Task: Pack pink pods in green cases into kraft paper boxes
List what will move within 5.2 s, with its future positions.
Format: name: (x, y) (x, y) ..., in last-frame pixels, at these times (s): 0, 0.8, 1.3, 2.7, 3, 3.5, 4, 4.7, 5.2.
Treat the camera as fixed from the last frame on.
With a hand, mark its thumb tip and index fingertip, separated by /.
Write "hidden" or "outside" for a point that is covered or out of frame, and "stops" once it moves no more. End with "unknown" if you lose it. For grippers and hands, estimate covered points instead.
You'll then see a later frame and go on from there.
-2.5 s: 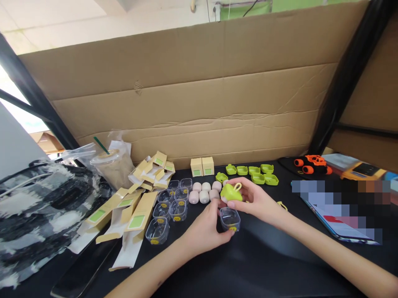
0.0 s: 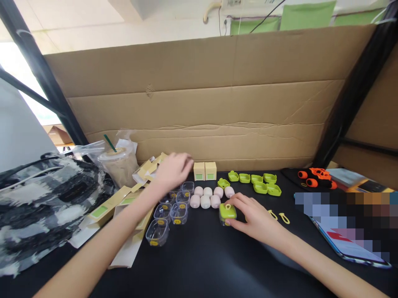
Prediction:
kraft paper box: (162, 160) (171, 148) (216, 188) (219, 201) (216, 200) (214, 196) (219, 201) stops
left hand: (190, 164)/(189, 163) (169, 157)/(170, 145) (214, 199)/(206, 177) (214, 224)/(215, 198) (212, 218)/(213, 200) (213, 221)/(212, 199) (216, 231)/(215, 200) (215, 221)/(215, 204) (213, 222)/(212, 202)
right hand: (230, 219)/(226, 210) (230, 217)/(227, 199) (227, 231)/(224, 193) (233, 222)/(224, 205) (230, 228)/(220, 211) (231, 229)/(224, 214) (233, 222)/(224, 223) (230, 222)/(226, 212) (233, 224)/(227, 221)

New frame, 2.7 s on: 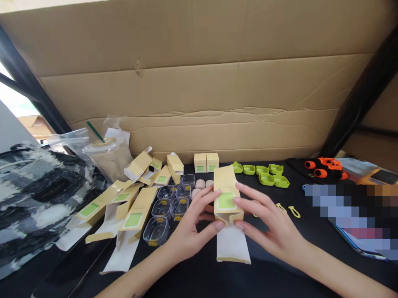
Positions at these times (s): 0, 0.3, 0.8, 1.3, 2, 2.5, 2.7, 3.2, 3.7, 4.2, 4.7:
green lid with yellow loop and pink pod: (241, 207) (241, 207) (241, 207) (241, 207) (241, 207) (241, 207) (241, 207) (240, 202) (239, 197) (239, 219) (239, 224)
clear plastic case: hidden hidden hidden hidden hidden hidden hidden hidden (228, 199) (232, 233) hidden
kraft paper box: (226, 197) (223, 196) (222, 192) (227, 197) (225, 197) (227, 197) (224, 200) (228, 233) (246, 238) (245, 244) (242, 245)
left hand: (220, 223)/(221, 194) (218, 216)/(218, 195) (220, 220)/(218, 195) (224, 232)/(221, 196) (222, 220)/(221, 200) (220, 222)/(218, 198) (211, 206)/(201, 180) (224, 249)/(215, 206) (233, 256)/(223, 224) stops
right hand: (243, 220)/(233, 202) (239, 227)/(228, 209) (241, 229)/(233, 212) (242, 220)/(232, 221) (239, 220)/(234, 209) (242, 222)/(235, 219) (242, 228)/(233, 223) (238, 217)/(228, 194) (240, 210)/(236, 183) (238, 239)/(230, 206) (244, 243)/(231, 216)

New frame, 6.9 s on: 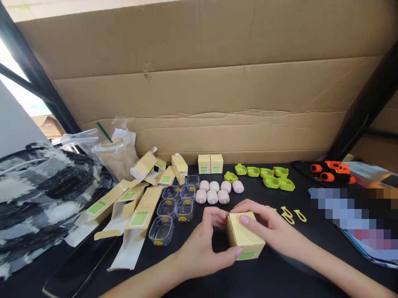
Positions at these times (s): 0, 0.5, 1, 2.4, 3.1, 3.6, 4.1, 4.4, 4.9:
kraft paper box: (245, 236) (244, 236) (245, 237) (229, 153) (227, 164) stops
green case lid: (241, 170) (241, 170) (241, 170) (241, 170) (241, 170) (241, 170) (241, 170) (241, 166) (232, 220)
left hand: (238, 253)/(228, 220) (237, 253)/(237, 217) (236, 252)/(239, 224) (228, 228)/(229, 219) (231, 239)/(234, 230) (233, 247)/(236, 244) (234, 245)/(238, 227) (235, 242)/(238, 225) (230, 213)/(239, 211)
right hand: (238, 217)/(231, 218) (237, 216)/(231, 217) (236, 217)/(232, 220) (231, 152)/(230, 146) (224, 162)/(222, 157) (227, 163)/(224, 154) (243, 167)/(241, 163) (239, 164)/(237, 159) (239, 235)/(236, 236)

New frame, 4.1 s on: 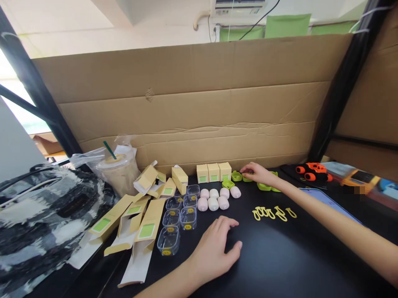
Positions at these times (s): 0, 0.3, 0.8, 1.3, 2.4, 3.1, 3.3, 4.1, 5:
green case lid: (236, 176) (238, 173) (235, 220) (232, 216) (238, 221) (240, 224) (242, 226) (241, 228) (244, 230)
yellow loop strap: (256, 214) (256, 214) (258, 212) (260, 209) (240, 220) (233, 224) (233, 226) (243, 224) (240, 228)
left hand: (238, 245)/(240, 229) (239, 243)/(240, 227) (232, 214)/(240, 213) (231, 214)/(233, 216) (243, 227)/(239, 217) (236, 224)/(235, 226) (235, 233)/(238, 234) (236, 232)/(236, 237) (231, 229)/(237, 232)
right hand: (240, 174)/(238, 170) (235, 171)/(233, 167) (242, 233)/(239, 235) (257, 217)/(259, 216) (238, 221)/(240, 229) (241, 223)/(244, 229) (242, 224)/(244, 231) (241, 245)/(235, 222) (242, 244)/(238, 219)

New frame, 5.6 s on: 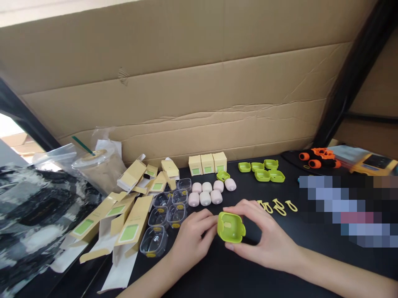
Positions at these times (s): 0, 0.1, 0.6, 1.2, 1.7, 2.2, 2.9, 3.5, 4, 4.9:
green case lid: (231, 228) (228, 218) (224, 224) (229, 229) (223, 228) (224, 234) (228, 241) (229, 242) (232, 244) (232, 225)
pink pod: (230, 185) (230, 185) (230, 185) (229, 185) (229, 226) (228, 227) (228, 233) (229, 235) (230, 238) (224, 227)
left hand: (217, 223)/(226, 228) (215, 220)/(225, 218) (222, 219)/(229, 215) (220, 219)/(232, 226) (215, 216)/(238, 234) (213, 216)/(240, 243) (220, 227)/(243, 244) (222, 224)/(237, 241) (223, 230)/(240, 249) (230, 232)/(226, 227)
right hand: (229, 240)/(224, 214) (229, 232)/(223, 208) (231, 247)/(218, 207) (228, 187)/(229, 176) (233, 235)/(222, 222) (234, 232)/(218, 222) (227, 242)/(218, 226) (235, 242)/(215, 236) (232, 247)/(217, 240) (234, 238)/(223, 215)

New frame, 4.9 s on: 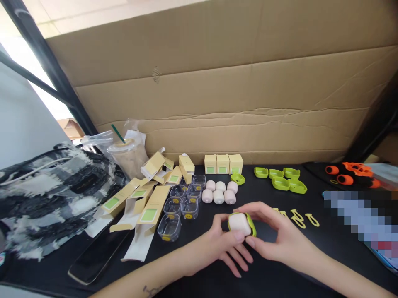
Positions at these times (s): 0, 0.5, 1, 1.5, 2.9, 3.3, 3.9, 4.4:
green case lid: (248, 224) (260, 205) (259, 203) (254, 205) (246, 228) (254, 212) stops
yellow loop strap: hidden (276, 204) (273, 200) (265, 199) (247, 222) (255, 208) stops
pink pod: (239, 224) (248, 207) (250, 209) (245, 211) hidden hidden hidden hidden
clear plastic case: (169, 227) (192, 244) (218, 263) (247, 230) (244, 239) (252, 222) stops
kraft paper box: (186, 167) (186, 167) (186, 167) (186, 167) (186, 167) (184, 158) (184, 160) (223, 188)
right hand: (248, 237)/(239, 213) (250, 215)/(247, 193) (250, 208)/(245, 192) (250, 218)/(246, 195) (252, 243)/(236, 224) (256, 221)/(243, 205) (253, 221)/(244, 205) (249, 234)/(245, 193)

